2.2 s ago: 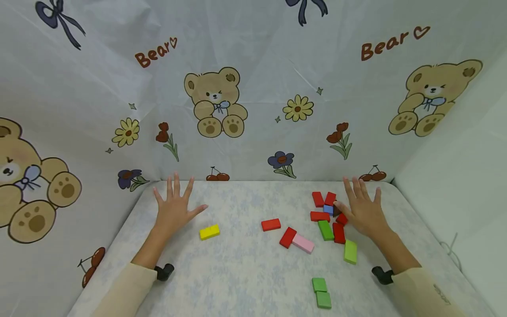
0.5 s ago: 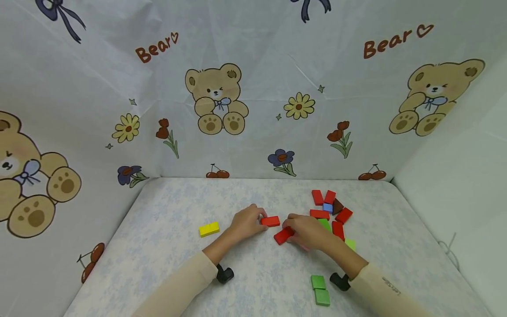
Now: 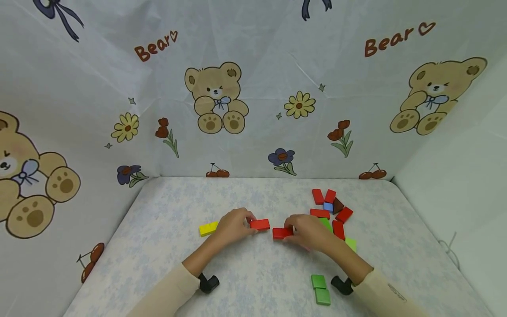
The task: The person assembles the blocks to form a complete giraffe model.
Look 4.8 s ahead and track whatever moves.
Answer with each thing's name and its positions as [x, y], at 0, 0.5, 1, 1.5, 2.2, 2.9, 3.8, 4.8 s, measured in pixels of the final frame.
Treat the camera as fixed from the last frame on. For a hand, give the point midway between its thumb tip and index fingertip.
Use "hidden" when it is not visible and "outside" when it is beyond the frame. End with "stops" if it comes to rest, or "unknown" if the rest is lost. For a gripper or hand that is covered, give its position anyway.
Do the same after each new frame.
orange-red rectangular block: [260, 225] [248, 249] [241, 252] stops
dark red rectangular block: [283, 233] [276, 248] [267, 254] [266, 254] [262, 253] stops
pink rectangular block: [304, 241] [304, 241] [304, 241] [304, 241] [304, 241] [304, 241] [303, 240] [294, 236]
left hand: [260, 229] [247, 252] [240, 255] [240, 254] [239, 253] [239, 252] [238, 248] [238, 248]
right hand: [288, 238] [282, 253] [272, 258] [273, 257] [270, 258] [270, 258] [307, 236] [304, 244]

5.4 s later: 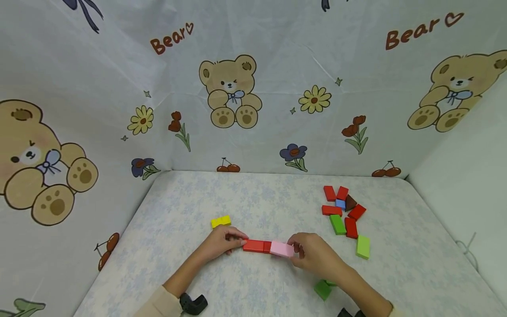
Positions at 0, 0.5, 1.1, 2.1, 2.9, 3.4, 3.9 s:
pink rectangular block: [282, 250] [265, 266] [259, 263] [253, 257] stops
right hand: [291, 256] [274, 272] [269, 271] [264, 266] [264, 264] [290, 240] [329, 216]

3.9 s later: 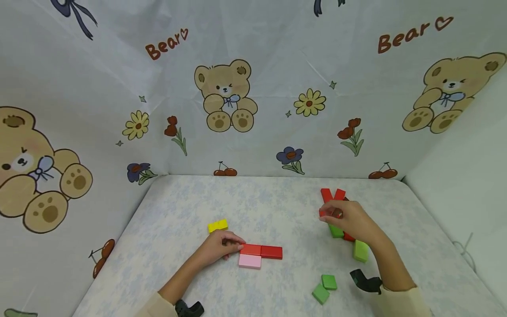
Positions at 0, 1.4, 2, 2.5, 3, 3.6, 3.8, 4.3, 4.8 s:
dark red rectangular block: [349, 237] [349, 231] [343, 226] [314, 239] [306, 245] [307, 248] [307, 248] [299, 245] [292, 262]
right hand: [325, 218] [352, 234] [346, 230] [318, 242] [311, 249] [313, 245] [314, 247] [309, 246] [302, 264]

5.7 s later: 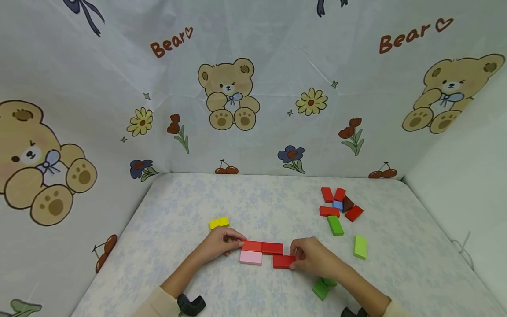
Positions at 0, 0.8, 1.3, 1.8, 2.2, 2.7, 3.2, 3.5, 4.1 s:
dark red rectangular block: [284, 262] [271, 259] stops
green rectangular block: [335, 225] [335, 225] [335, 225] [335, 225] [335, 225] [335, 225] [325, 229] stops
right hand: [293, 265] [282, 266] [285, 261] [311, 235] [330, 217] [340, 226] [330, 233] [328, 231] [329, 236]

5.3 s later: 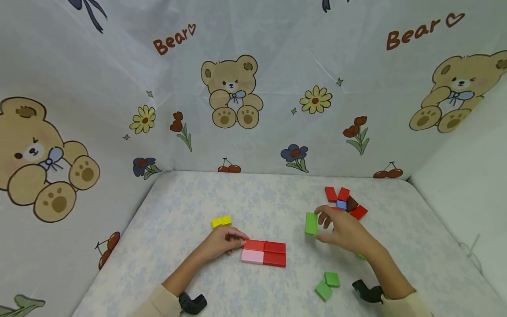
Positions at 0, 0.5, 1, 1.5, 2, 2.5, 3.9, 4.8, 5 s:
green rectangular block: [311, 224] [297, 231] [278, 254] [261, 281] [257, 282] [249, 277] [244, 274] stops
right hand: [318, 228] [303, 235] [283, 259] [266, 287] [261, 290] [252, 288] [266, 253] [327, 208] [331, 211]

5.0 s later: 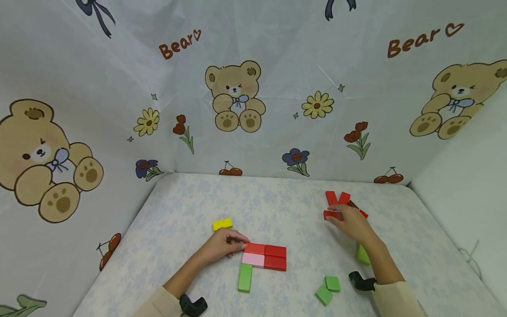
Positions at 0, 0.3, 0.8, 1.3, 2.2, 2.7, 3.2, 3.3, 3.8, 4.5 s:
red rectangular block: [333, 215] [332, 215] [330, 222] [329, 223] [325, 224] [320, 225] [304, 227] [300, 229] [290, 248] [287, 280]
right hand: [332, 215] [334, 219] [333, 223] [333, 226] [331, 228] [326, 227] [310, 230] [306, 233] [297, 252] [292, 284]

